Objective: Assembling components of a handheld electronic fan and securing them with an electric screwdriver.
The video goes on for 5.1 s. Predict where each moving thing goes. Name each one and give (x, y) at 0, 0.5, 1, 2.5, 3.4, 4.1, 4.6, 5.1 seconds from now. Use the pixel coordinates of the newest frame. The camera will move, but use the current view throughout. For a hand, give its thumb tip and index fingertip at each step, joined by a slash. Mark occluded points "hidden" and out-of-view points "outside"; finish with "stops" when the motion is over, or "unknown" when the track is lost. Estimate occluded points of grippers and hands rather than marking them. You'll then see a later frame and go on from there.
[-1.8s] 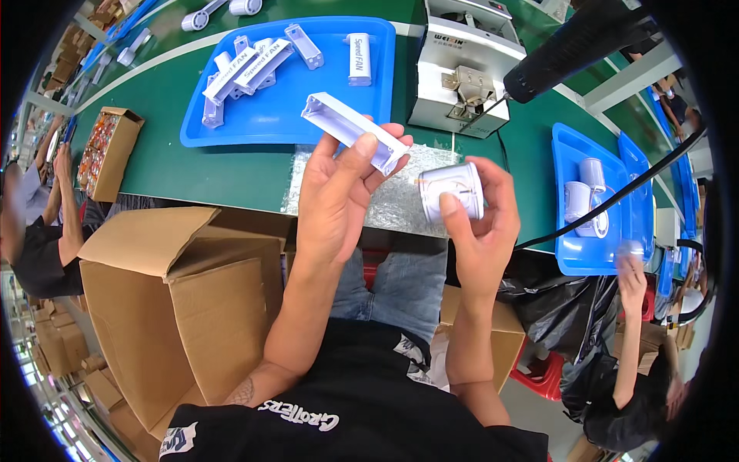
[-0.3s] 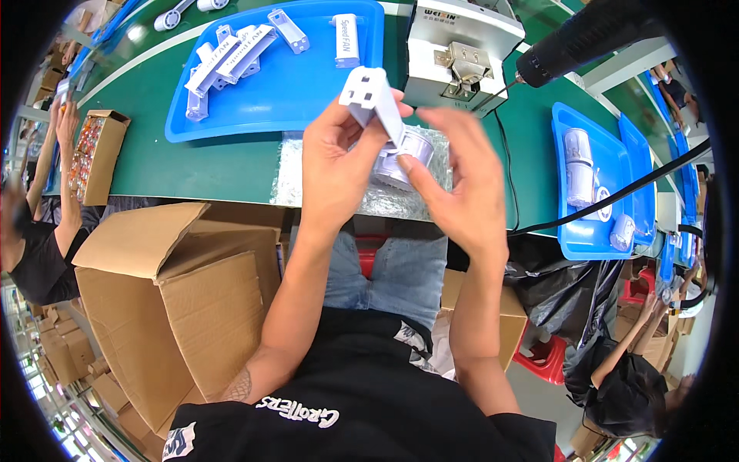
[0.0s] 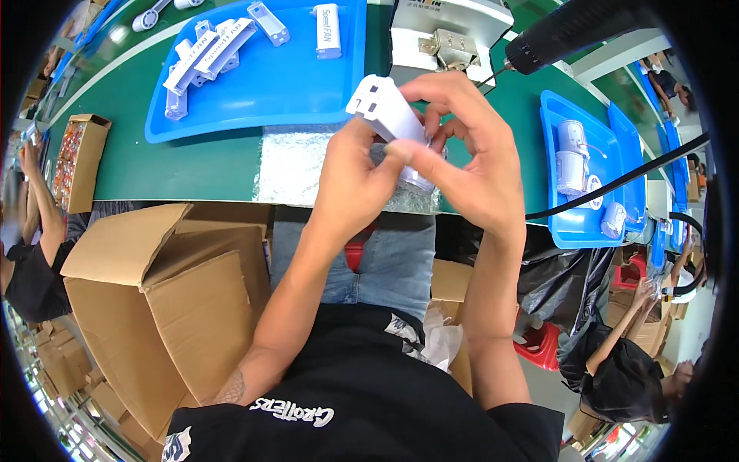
white fan handle shell: (390, 113) (463, 105) (447, 130) (352, 4) outside stops
white cylindrical fan head: (418, 171) (425, 167) (389, 154) (321, 73) (333, 18) stops
white fan handle shell: (328, 31) (328, 31) (328, 31) (328, 31) (328, 31) outside (327, 79) (277, 87)
white cylindrical fan head: (572, 136) (572, 136) (572, 136) (572, 136) (572, 136) (572, 136) (572, 136) (496, 138)
left hand: (409, 139)/(409, 122) (434, 189)/(421, 113) (417, 180)/(399, 111) (347, 88)/(328, 41) (308, 57)/(308, 20) (288, 23)/outside (323, 83)/(320, 65) (272, 67)/(307, 59)
right hand: (395, 148)/(402, 99) (435, 136)/(449, 95) (433, 154)/(432, 109) (471, 214)/(474, 161) (333, 110)/(356, 59) (633, 198)/(625, 187) (593, 142)/(590, 140) (652, 240)/(650, 218)

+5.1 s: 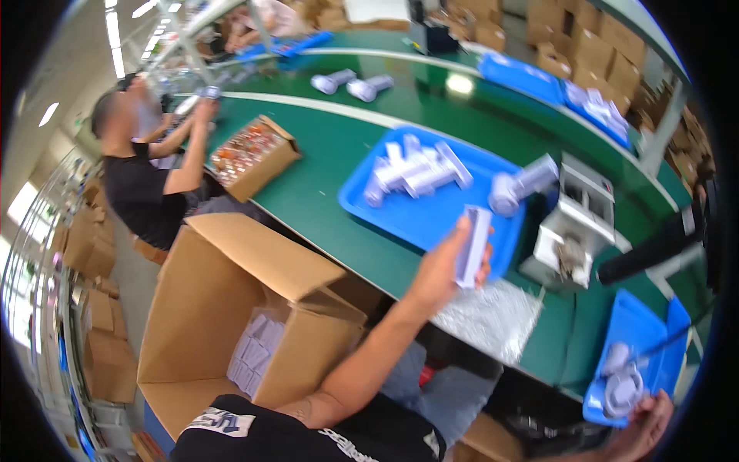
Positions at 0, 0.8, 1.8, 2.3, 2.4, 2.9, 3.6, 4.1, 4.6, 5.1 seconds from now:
white fan handle shell: (472, 246) (525, 270) (541, 300) (537, 308) (538, 312) (537, 322) (541, 315) (546, 305) (547, 310) (532, 210)
white cylindrical fan head: (586, 331) (494, 311) (500, 314) (498, 307) (500, 308) (503, 310) (506, 312) (508, 309) (510, 314) (498, 226)
left hand: (469, 226)/(488, 230) (513, 271)/(502, 230) (494, 328)/(516, 282) (501, 338)/(518, 286) (503, 337)/(518, 290) (506, 336)/(516, 289) (508, 336)/(525, 295) (511, 331)/(521, 289) (514, 333)/(524, 293) (510, 234)/(505, 198)
right hand: (651, 410)/(657, 394) (503, 295)/(522, 285) (519, 306)/(537, 284) (520, 313)/(545, 288) (520, 317)/(544, 292) (520, 325)/(543, 303) (523, 318)/(545, 293) (524, 314)/(546, 288) (527, 320)/(545, 293) (559, 402)/(567, 378)

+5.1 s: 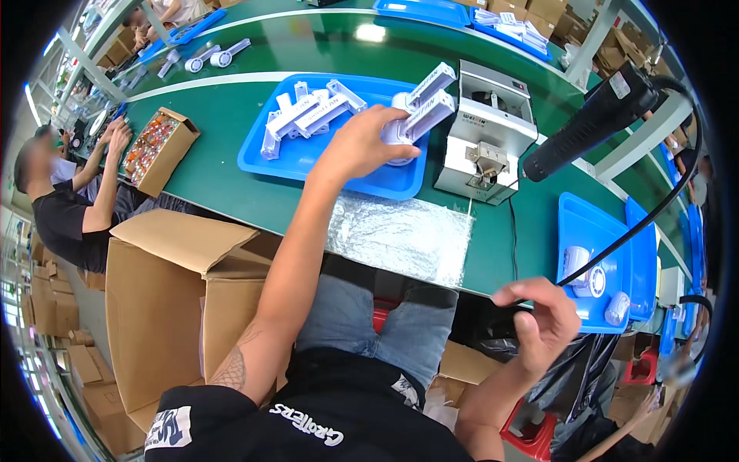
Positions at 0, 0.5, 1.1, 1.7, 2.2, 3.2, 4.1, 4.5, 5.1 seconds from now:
white fan handle shell: (322, 114) (323, 85) (404, 190) (414, 180) (425, 184) (494, 221) (485, 220) (424, 121) (397, 123)
white cylindrical fan head: (591, 281) (591, 281) (593, 291) (453, 261) (448, 241) (451, 233) (452, 234) (416, 173) (366, 152)
left hand: (416, 150)/(405, 116) (328, 89)/(314, 75) (400, 174)/(412, 163) (427, 183)/(425, 167) (450, 214)/(443, 176) (458, 257)/(463, 209) (456, 260)/(463, 210) (422, 199)/(408, 148) (336, 101)/(356, 79)
right hand: (517, 318)/(519, 289) (608, 274)/(609, 271) (605, 282)/(605, 278) (450, 231)/(454, 220) (454, 227)/(468, 207) (470, 236)/(494, 205) (466, 236)/(485, 204) (506, 300)/(520, 258) (626, 287)/(637, 278)

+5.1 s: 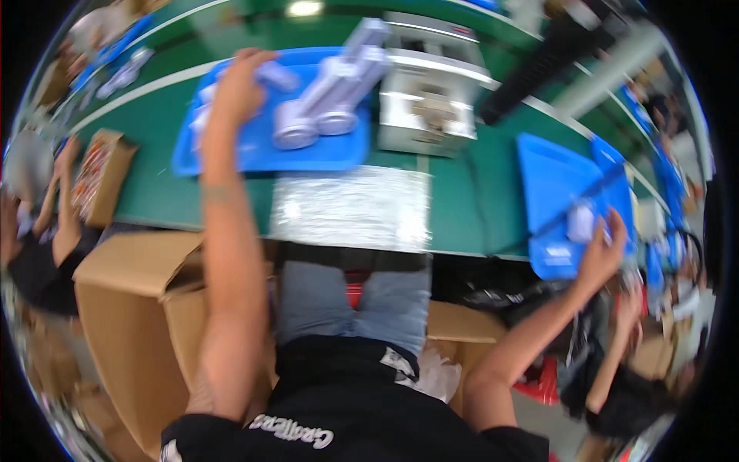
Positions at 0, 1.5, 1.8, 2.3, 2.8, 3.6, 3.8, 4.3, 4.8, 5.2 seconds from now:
white fan handle shell: (277, 75) (331, 151) (336, 148) (409, 168) (409, 172) (407, 173) (408, 167) (415, 163) (391, 158) (393, 149)
white cylindrical fan head: (581, 222) (411, 229) (401, 203) (382, 200) (378, 196) (378, 199) (377, 197) (396, 196) (383, 192) (386, 187)
black electric screwdriver: (543, 64) (543, 64) (543, 64) (543, 64) (543, 64) (543, 64) (543, 64) (559, 96) (527, 46) (540, 69)
left hand: (256, 84)/(274, 57) (337, 147)/(357, 137) (369, 160)/(360, 136) (413, 207)/(392, 156) (399, 216)/(375, 165) (396, 219)/(381, 174) (393, 216)/(380, 173) (405, 214)/(390, 165) (394, 207)/(378, 165) (398, 202)/(378, 161)
right hand: (600, 220)/(610, 210) (400, 256)/(416, 190) (376, 223)/(422, 194) (397, 198)/(407, 147) (396, 190)/(402, 146) (395, 200)/(401, 154) (497, 136)/(513, 105) (579, 101)/(524, 34) (610, 2)/outside unknown

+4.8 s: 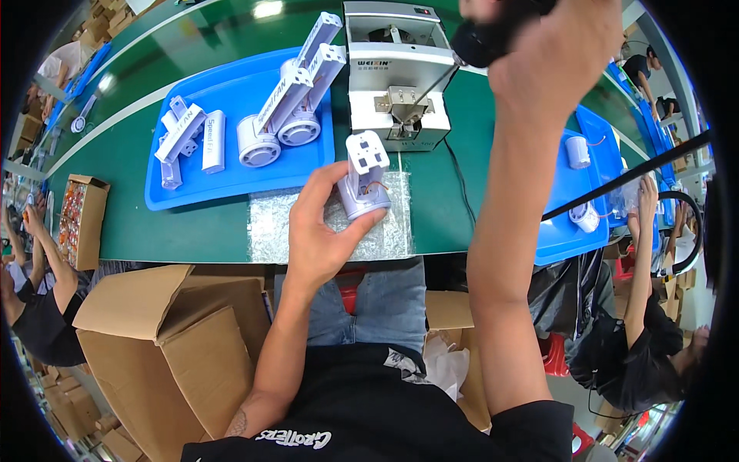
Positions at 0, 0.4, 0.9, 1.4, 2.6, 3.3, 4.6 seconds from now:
white fan handle shell: (367, 162) (369, 152) (375, 151) (387, 152) (381, 151) (378, 151) (394, 167)
black electric screwdriver: (508, 23) (513, 56) (494, 106) (456, 107) (513, 126) (470, 102) (571, 80)

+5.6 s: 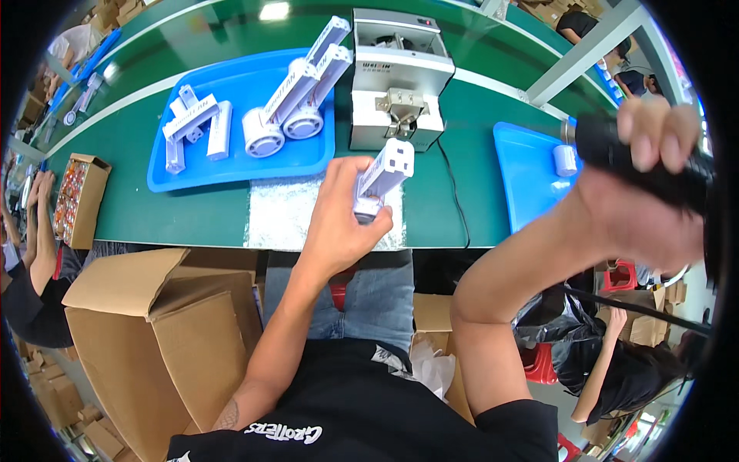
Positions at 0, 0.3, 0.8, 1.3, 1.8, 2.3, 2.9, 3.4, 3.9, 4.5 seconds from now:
white fan handle shell: (290, 91) (290, 91) (290, 91) (290, 91) (290, 91) (290, 91) (290, 91) (290, 91) (288, 95) (399, 158)
white cylindrical fan head: (263, 133) (263, 133) (263, 133) (263, 133) (263, 133) (263, 133) (263, 133) (263, 133) (265, 139) (371, 189)
white fan handle shell: (386, 170) (389, 172) (383, 167) (393, 164) (384, 160) (382, 161) (248, 104) (280, 26) stops
white cylindrical fan head: (367, 203) (368, 205) (365, 200) (373, 201) (366, 201) (367, 201) (253, 190) (247, 40) stops
black electric screwdriver: (647, 162) (568, 17) (476, 25) (542, 92) (513, 114) (508, 86) (676, 203) (606, 114) (470, 2) (571, 106)
left hand: (384, 209)/(373, 169) (383, 213)/(373, 169) (380, 210)/(369, 167) (383, 206)/(370, 164) (383, 205)/(368, 162) (384, 203)/(368, 161) (284, 236)/(292, 148) (253, 45)/(248, 17) (271, 144)/(266, 104) (386, 206)/(377, 157)

